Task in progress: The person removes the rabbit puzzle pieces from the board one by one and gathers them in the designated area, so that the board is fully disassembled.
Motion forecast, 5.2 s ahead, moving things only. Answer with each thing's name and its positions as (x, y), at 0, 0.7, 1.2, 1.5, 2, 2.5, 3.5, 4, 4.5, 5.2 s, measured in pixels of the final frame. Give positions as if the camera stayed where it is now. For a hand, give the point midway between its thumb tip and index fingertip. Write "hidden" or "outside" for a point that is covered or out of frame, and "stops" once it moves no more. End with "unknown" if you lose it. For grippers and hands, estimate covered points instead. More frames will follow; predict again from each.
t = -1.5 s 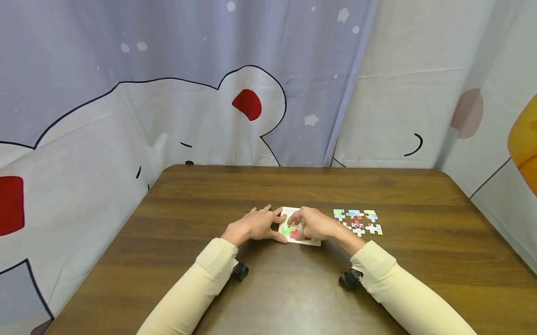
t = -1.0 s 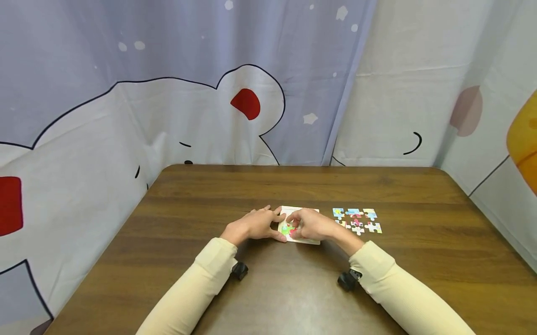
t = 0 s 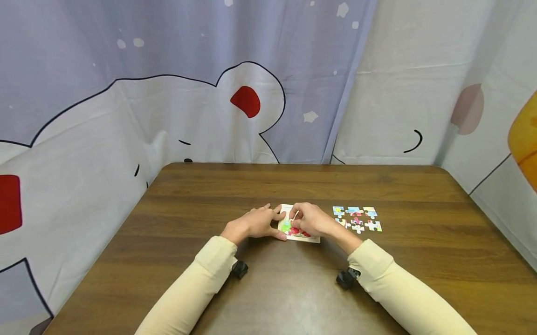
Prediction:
green corner puzzle piece with a small pink patch: (286, 226) (287, 224) (289, 224) (290, 229) (291, 229) (305, 220) (341, 234) (345, 240) stops
right hand: (288, 221) (291, 221) (293, 221) (294, 225) (294, 226) (306, 213) (337, 228) (339, 238) stops

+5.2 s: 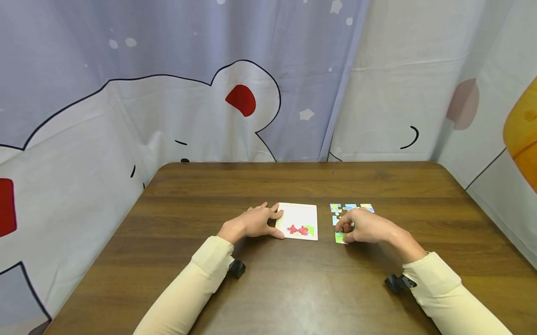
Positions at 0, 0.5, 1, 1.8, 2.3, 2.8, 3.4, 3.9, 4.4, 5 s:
right hand: (336, 237) (334, 224) (313, 221) (291, 225) (292, 227) (291, 229) (291, 227) (293, 224) stops

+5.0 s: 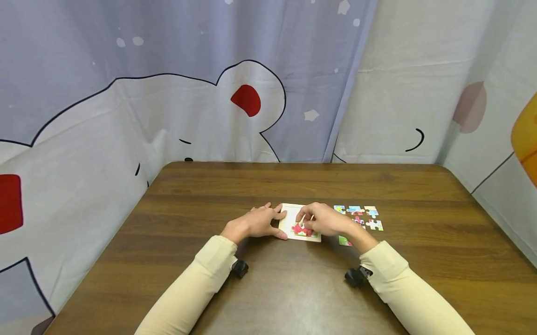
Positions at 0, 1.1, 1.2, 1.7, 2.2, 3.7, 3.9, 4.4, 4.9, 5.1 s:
red and white edge puzzle piece: (300, 229) (326, 220) (332, 221) (353, 224) (368, 234) (360, 240) stops
right hand: (299, 223) (325, 215) (331, 215) (352, 219) (359, 227) (356, 242) (356, 241) (358, 238) (357, 242) (356, 242)

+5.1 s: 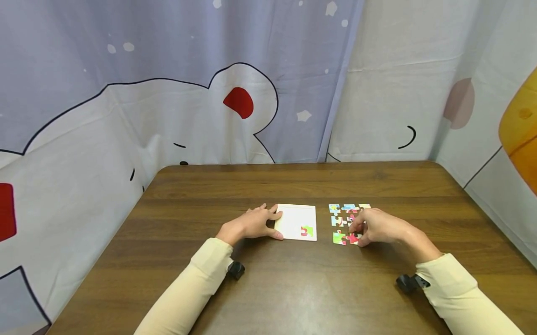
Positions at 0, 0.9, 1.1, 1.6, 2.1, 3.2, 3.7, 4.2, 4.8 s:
green and red corner puzzle piece: (307, 231) (307, 231) (307, 231) (306, 229) (307, 229) (306, 229) (306, 229) (307, 228) (330, 220)
right hand: (350, 240) (319, 230) (309, 228) (300, 229) (300, 230) (303, 226) (304, 226) (304, 225) (327, 216)

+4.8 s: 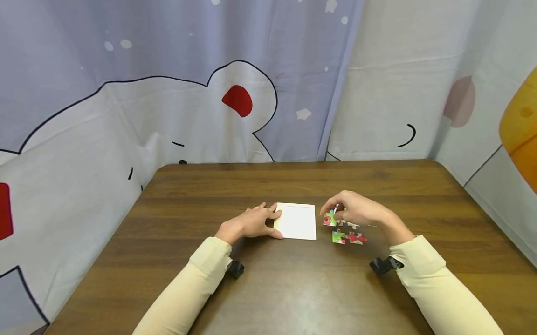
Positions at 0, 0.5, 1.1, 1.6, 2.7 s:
green and red corner puzzle piece: (330, 220) (362, 221) (375, 237) (375, 238) hidden
right hand: (326, 215) (354, 215) (367, 230) (364, 235) unknown

